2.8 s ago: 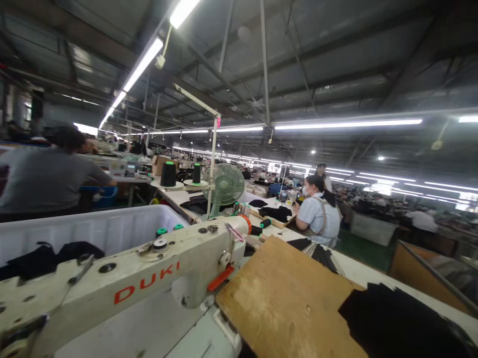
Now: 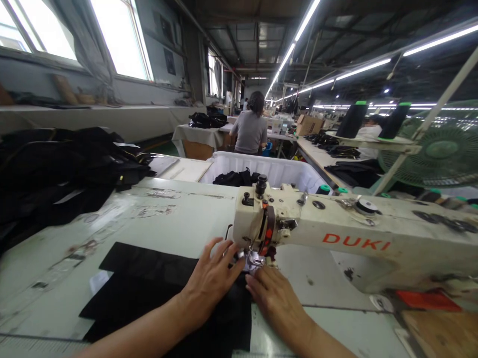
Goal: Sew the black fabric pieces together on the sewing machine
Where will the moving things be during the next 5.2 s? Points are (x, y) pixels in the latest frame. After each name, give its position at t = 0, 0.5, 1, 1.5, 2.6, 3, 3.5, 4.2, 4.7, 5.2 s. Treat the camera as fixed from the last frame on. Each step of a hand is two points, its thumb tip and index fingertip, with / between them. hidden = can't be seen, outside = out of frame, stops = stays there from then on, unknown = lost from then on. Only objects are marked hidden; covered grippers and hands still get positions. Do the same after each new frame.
black zippered fabric piece: (166, 296) (173, 282) (176, 274) stops
left hand: (236, 266)/(245, 258) (235, 279)/(245, 272) (237, 273)/(249, 265) (233, 272)/(249, 264) (233, 273)/(245, 268) (229, 276)/(244, 278) (228, 279)/(247, 272) (223, 280)/(247, 264) (230, 277)/(251, 268) (231, 280)/(246, 276)
right hand: (250, 284)/(245, 282) (256, 277)/(244, 264) (259, 277)/(247, 262) (262, 277)/(249, 265) (259, 259)/(260, 269) (257, 267)/(256, 268) (247, 282)/(243, 266) (262, 277)/(249, 263) (246, 282)/(245, 260) (259, 280)/(248, 262)

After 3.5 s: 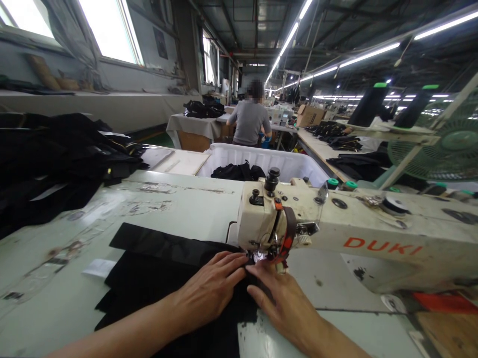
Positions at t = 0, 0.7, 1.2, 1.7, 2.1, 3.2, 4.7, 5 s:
black zippered fabric piece: (173, 283) (175, 282) (173, 284) (174, 283) (178, 275) (180, 280) (190, 289) (181, 292)
left hand: (232, 282)/(252, 274) (226, 283)/(252, 265) (234, 281)/(257, 271) (235, 284)/(251, 279) (229, 285)/(254, 276) (226, 284)/(252, 271) (238, 291)/(241, 287) (244, 313)/(256, 312)
right hand: (252, 287)/(247, 268) (269, 280)/(254, 264) (250, 284)/(249, 260) (265, 282)/(253, 263) (261, 283)/(251, 263) (272, 301)/(258, 291) (249, 350)/(247, 306) (256, 351)/(251, 317)

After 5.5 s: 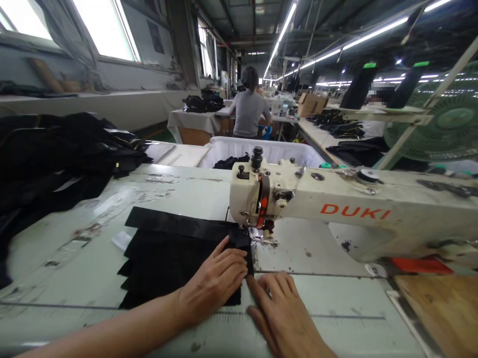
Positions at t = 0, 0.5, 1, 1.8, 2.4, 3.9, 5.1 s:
black zippered fabric piece: (183, 259) (184, 257) (184, 252) (186, 243) (185, 234) (183, 272) (210, 276)
left hand: (244, 273)/(251, 276) (245, 276)/(252, 279) (241, 274)/(248, 277) (232, 273)/(240, 277) (239, 260)/(243, 265) (225, 257)/(228, 230) (241, 254)/(251, 253)
right hand: (252, 307)/(246, 283) (254, 309)/(249, 285) (263, 260)/(248, 246) (262, 257)/(244, 246) (266, 254)/(247, 245) (265, 257)/(252, 250) (260, 276)/(251, 265)

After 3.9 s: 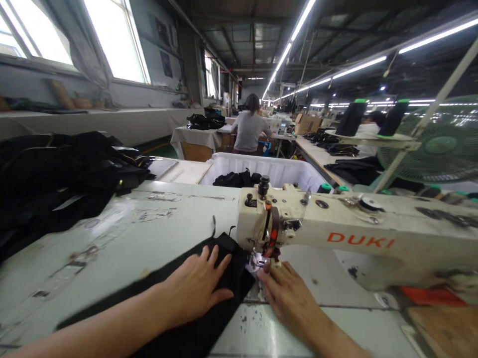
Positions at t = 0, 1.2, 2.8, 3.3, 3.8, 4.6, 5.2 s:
black zippered fabric piece: (183, 303) (213, 308) hidden hidden (214, 293) (210, 299) (212, 301)
left hand: (228, 285)/(231, 254) (245, 282)/(256, 280) unknown
right hand: (270, 285)/(256, 277) (266, 309)/(256, 296) unknown

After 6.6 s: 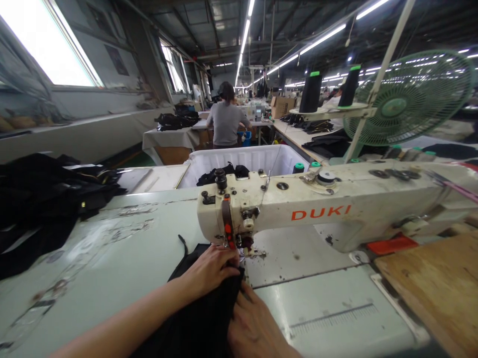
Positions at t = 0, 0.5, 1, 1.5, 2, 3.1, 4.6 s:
black zippered fabric piece: (200, 313) (200, 314) (202, 314) (194, 310) (194, 303) (199, 298) outside
left hand: (238, 268)/(237, 269) (239, 269)/(237, 271) (236, 265)/(238, 263) (226, 298)/(246, 284) (220, 284)/(237, 266) (222, 284)/(240, 261) outside
right hand: (217, 317)/(206, 305) (220, 316)/(208, 312) (222, 318)/(207, 309) (246, 308)/(238, 310) (244, 270)/(232, 258) (251, 269)/(237, 260) outside

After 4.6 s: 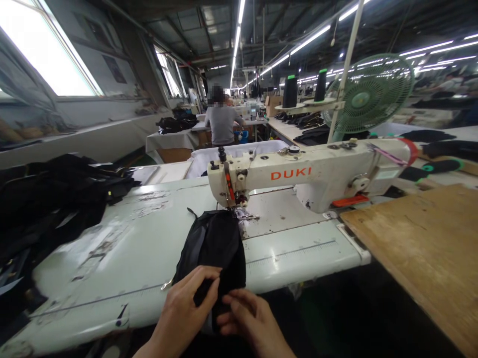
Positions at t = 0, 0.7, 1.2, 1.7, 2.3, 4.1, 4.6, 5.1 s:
black zippered fabric piece: (211, 264) (210, 266) (213, 262) (213, 263) (208, 260) (207, 232) (206, 225) (204, 218)
left hand: (216, 279)/(218, 280) (227, 289)/(240, 284) (231, 294)/(242, 284) (229, 299)/(242, 286) (230, 290)/(240, 290) (229, 250)/(235, 228) (227, 242)/(233, 233) (227, 228)/(234, 232)
right hand: (233, 298)/(228, 294) (231, 282)/(228, 301) (232, 287)/(228, 304) (232, 289)/(225, 305) (251, 281)/(240, 274) unknown

